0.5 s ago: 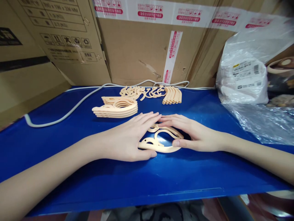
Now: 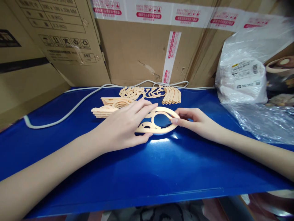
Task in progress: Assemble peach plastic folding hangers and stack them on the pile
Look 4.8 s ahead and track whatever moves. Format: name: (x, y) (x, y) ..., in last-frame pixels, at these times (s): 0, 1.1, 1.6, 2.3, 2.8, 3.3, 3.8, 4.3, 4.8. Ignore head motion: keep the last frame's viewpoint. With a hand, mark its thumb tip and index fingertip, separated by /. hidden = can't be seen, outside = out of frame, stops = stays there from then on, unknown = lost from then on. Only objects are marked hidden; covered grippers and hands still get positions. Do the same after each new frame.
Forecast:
peach plastic folding hanger: (157, 121) (131, 86) (119, 100) (119, 101) (119, 101) stops
left hand: (149, 131)/(158, 107) (126, 97)/(123, 72) (112, 103)/(115, 89) (114, 107)/(116, 90) (113, 108)/(116, 90) (111, 106)/(115, 88) (104, 100)/(106, 92) (109, 98)/(108, 93) (105, 95)/(105, 90)
right hand: (170, 121)/(174, 125) (169, 130)/(159, 117) (170, 136)/(159, 119) (170, 136)/(159, 119) unknown

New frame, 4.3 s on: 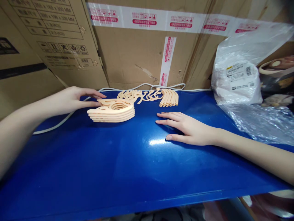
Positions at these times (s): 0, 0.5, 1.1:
left hand: (105, 103)/(105, 98) (101, 101)/(102, 96) (144, 132)/(155, 118)

